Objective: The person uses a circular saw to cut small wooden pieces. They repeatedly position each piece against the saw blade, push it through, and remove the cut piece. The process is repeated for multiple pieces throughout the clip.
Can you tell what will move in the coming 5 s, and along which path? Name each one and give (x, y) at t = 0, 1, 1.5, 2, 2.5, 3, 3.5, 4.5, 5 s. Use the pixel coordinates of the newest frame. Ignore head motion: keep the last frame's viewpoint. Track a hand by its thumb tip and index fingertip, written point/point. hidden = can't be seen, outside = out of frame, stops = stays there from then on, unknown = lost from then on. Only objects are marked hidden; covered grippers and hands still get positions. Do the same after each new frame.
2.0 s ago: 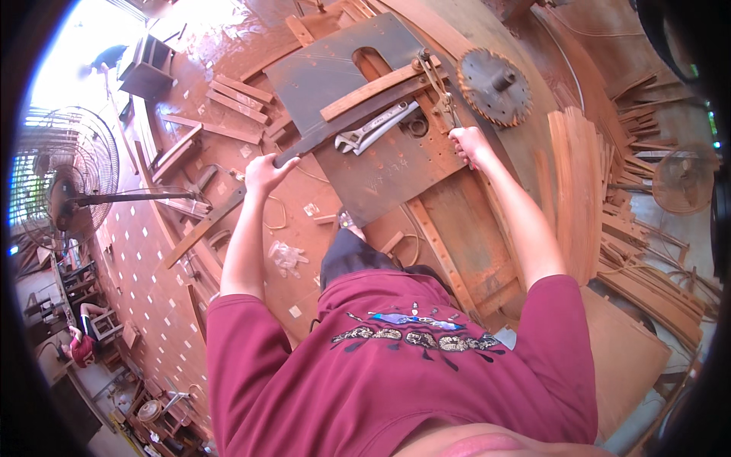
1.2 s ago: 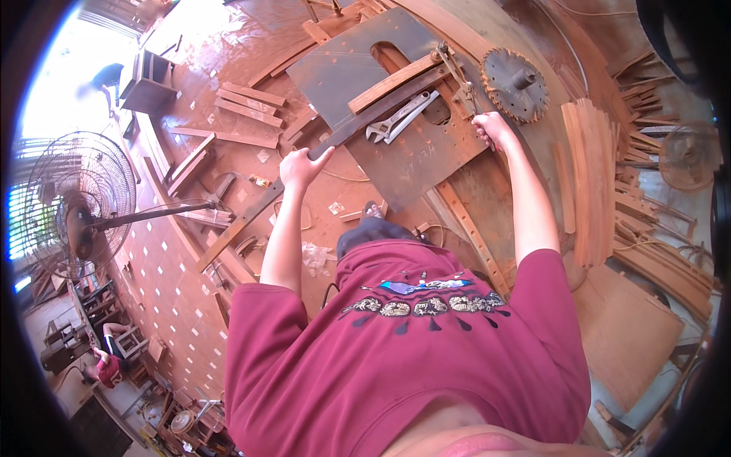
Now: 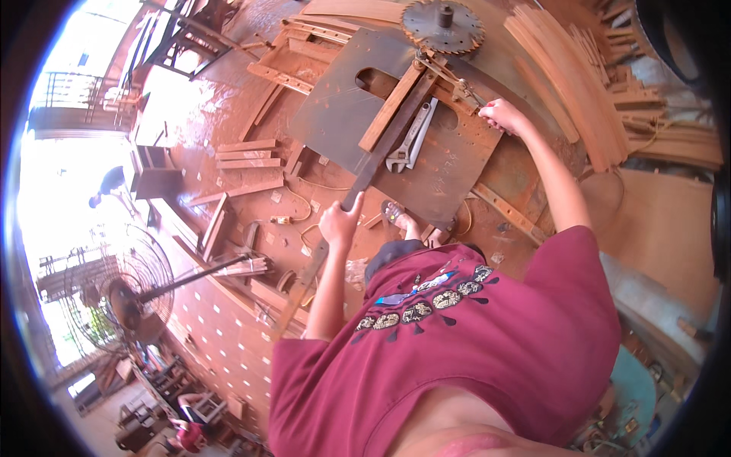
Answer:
metal sliding saw table with long guide bar and clamp lever: (397, 128) (459, 182) (441, 170) (385, 129) (352, 104) (351, 101) (363, 109) (464, 177) (464, 175)
short curved wooden piece: (392, 104) (464, 149) (432, 151) (376, 102) (341, 78) (339, 76) (346, 88) (460, 144) (458, 141)
left hand: (362, 195)/(342, 213) (432, 243)/(409, 261) (411, 229)/(387, 247) (351, 186)/(330, 206) (316, 159)/(298, 178) (311, 158)/(295, 176) (323, 168)/(305, 187) (424, 241)/(400, 259) (422, 229)/(397, 248)
right hand: (480, 112)/(487, 119) (554, 164)/(554, 165) (534, 148)/(538, 152) (470, 99)/(475, 105) (423, 71)/(431, 78) (418, 73)/(429, 82) (435, 81)/(447, 90) (539, 156)/(544, 164) (538, 147)/(543, 155)

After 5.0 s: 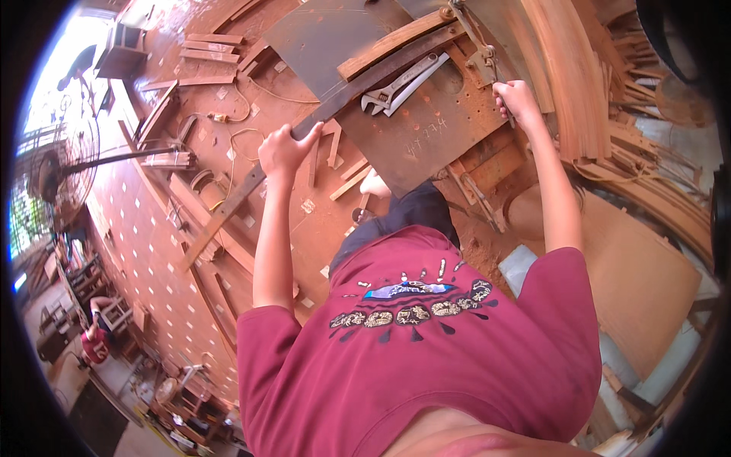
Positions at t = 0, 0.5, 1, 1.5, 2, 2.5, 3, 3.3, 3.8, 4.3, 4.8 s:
metal sliding saw table with long guide bar and clamp lever: (391, 80) (370, 56) (360, 43) (355, 39) (353, 36) (393, 101) (415, 119) (426, 131) (423, 128) (421, 120) (418, 115)
short curved wooden piece: (394, 41) (374, 15) (363, 4) (346, 6) (345, 5) (366, 42) (388, 87) (429, 93) (430, 87) (420, 88) (421, 84)
left hand: (322, 127)/(290, 143) (295, 100)/(268, 117) (284, 86)/(248, 95) (276, 75)/(238, 86) (277, 73)/(243, 80) (300, 105)/(259, 108) (331, 156)/(304, 155) (353, 177)/(325, 181) (350, 173)/(320, 176) (340, 162)/(310, 162) (337, 151)/(306, 151)
right hand: (494, 88)/(498, 98) (456, 59)/(463, 66) (438, 43)/(448, 50) (437, 34)/(442, 44) (426, 31)/(434, 41) (460, 75)/(465, 83) (492, 117)/(494, 125) (507, 142)/(508, 148) (502, 136)/(504, 143) (497, 131)/(499, 138) (495, 123)/(496, 127)

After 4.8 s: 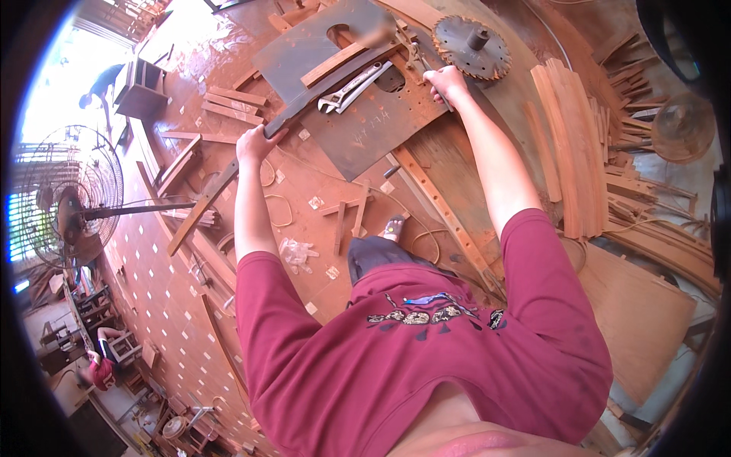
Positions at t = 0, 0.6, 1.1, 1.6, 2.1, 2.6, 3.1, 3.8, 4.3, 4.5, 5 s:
metal sliding saw table with long guide bar and clamp lever: (348, 86) (349, 87) (354, 83) (350, 66) (349, 69) (350, 75) (348, 79) (348, 78) (348, 73) stops
short curved wooden piece: (343, 58) (345, 54) (348, 47) (347, 21) (347, 31) (351, 43) (353, 50) (346, 36) (342, 36) (345, 32) (348, 24)
left hand: (286, 132)/(264, 138) (285, 131)/(261, 137) (277, 139)/(251, 147) (266, 141)/(237, 154) (272, 144)/(244, 157) (281, 150)/(254, 159) (284, 148)/(259, 156) (275, 135)/(250, 141) (275, 129)/(250, 134) (276, 130)/(250, 134) (259, 159)/(230, 170)
right hand: (425, 78)/(431, 84) (424, 74)/(434, 82) (444, 70)/(454, 80) (469, 54)/(478, 66) (459, 57)/(469, 70) (456, 67)/(468, 69) (445, 83)/(453, 96) (437, 73)/(446, 87) (433, 68)/(441, 79) (439, 73)/(447, 82) (487, 83)/(498, 92)

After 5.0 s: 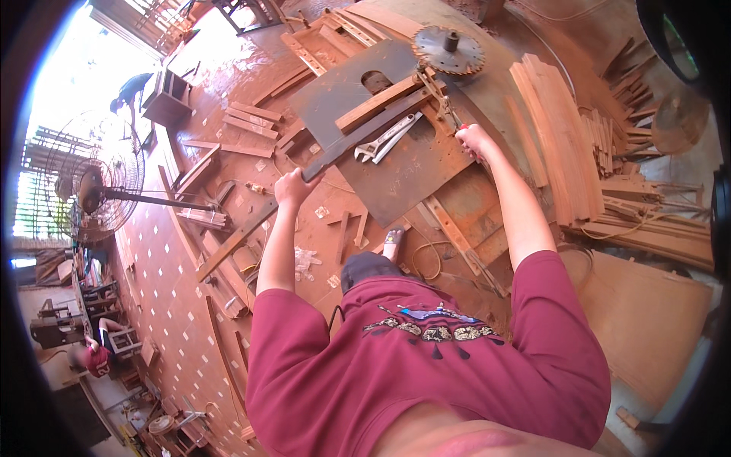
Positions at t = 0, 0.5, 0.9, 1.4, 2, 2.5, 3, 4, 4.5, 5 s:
metal sliding saw table with long guide bar and clamp lever: (383, 129) (387, 138) (387, 141) (384, 139) (383, 136) (380, 133) (386, 135) (445, 226) (442, 218) (407, 168)
short curved wooden piece: (383, 101) (387, 107) (387, 112) (386, 105) (384, 100) (381, 100) (384, 104) (450, 195) (445, 190) (410, 137)
left hand: (323, 174)/(300, 179) (329, 187)/(304, 196) (333, 186)/(312, 191) (330, 175)/(310, 180) (325, 166)/(305, 169) (325, 164)/(304, 166) (327, 166)/(305, 168) (388, 256)/(364, 257) (385, 254)/(362, 254) (355, 202)/(334, 181)
right hand: (459, 139)/(465, 144) (471, 148)/(475, 154) (463, 148)/(467, 154) (453, 140)/(460, 149) (449, 135)/(454, 142) (447, 133)/(451, 141) (448, 138)/(453, 141) (507, 229)/(509, 233) (504, 227)/(505, 232) (471, 166)/(484, 150)

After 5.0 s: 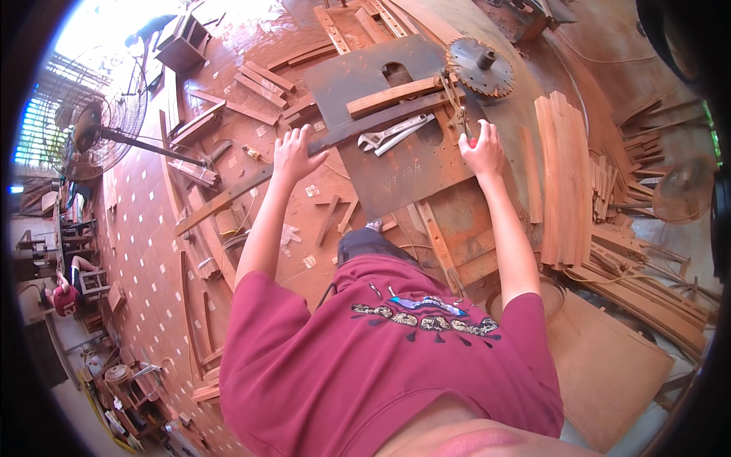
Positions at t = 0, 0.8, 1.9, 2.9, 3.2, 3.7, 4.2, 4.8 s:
metal sliding saw table with long guide bar and clamp lever: (391, 126) (363, 72) (377, 96) (415, 175) (396, 140) (363, 77) (362, 71) (375, 87)
short curved wooden piece: (400, 93) (367, 43) (379, 65) (424, 139) (400, 105) (367, 46) (366, 39) (378, 56)
left hand: (326, 156)/(307, 128) (291, 102)/(288, 90) (306, 122)/(301, 111) (338, 202)/(335, 195) (320, 167)/(319, 161) (295, 104)/(292, 100) (293, 98)/(291, 95) (301, 116)/(298, 112)
right hand: (465, 137)/(481, 123) (431, 86)/(433, 91) (447, 110)/(454, 114) (489, 199)/(490, 205) (471, 163)/(473, 169) (431, 91)/(435, 97) (427, 84)/(431, 88) (439, 104)/(448, 107)

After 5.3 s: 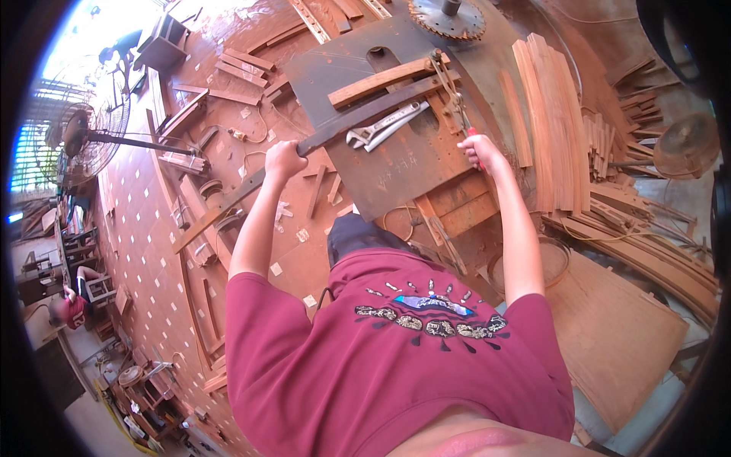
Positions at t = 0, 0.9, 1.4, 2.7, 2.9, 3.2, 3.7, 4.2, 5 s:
metal sliding saw table with long guide bar and clamp lever: (380, 118) (378, 117) (336, 52) (345, 61) (361, 80) (377, 108) (386, 130) (375, 109) (325, 37)
short curved wooden piece: (385, 78) (384, 77) (338, 18) (340, 27) (361, 43) (380, 71) (389, 91) (377, 70) (326, 7)
left hand: (301, 157)/(297, 152) (302, 158)/(297, 154) (269, 90)/(267, 87) (273, 95)/(270, 90) (285, 118)/(282, 112) (299, 147)/(296, 143) (308, 166)/(303, 161) (298, 144)/(292, 140) (262, 72)/(259, 72)
right hand: (459, 142)/(472, 145) (462, 145)/(471, 148) (409, 62)/(418, 65) (416, 68)/(420, 72) (434, 97)/(439, 101) (454, 131)/(458, 135) (463, 152)/(469, 155) (446, 126)/(455, 128) (388, 41)/(389, 40)

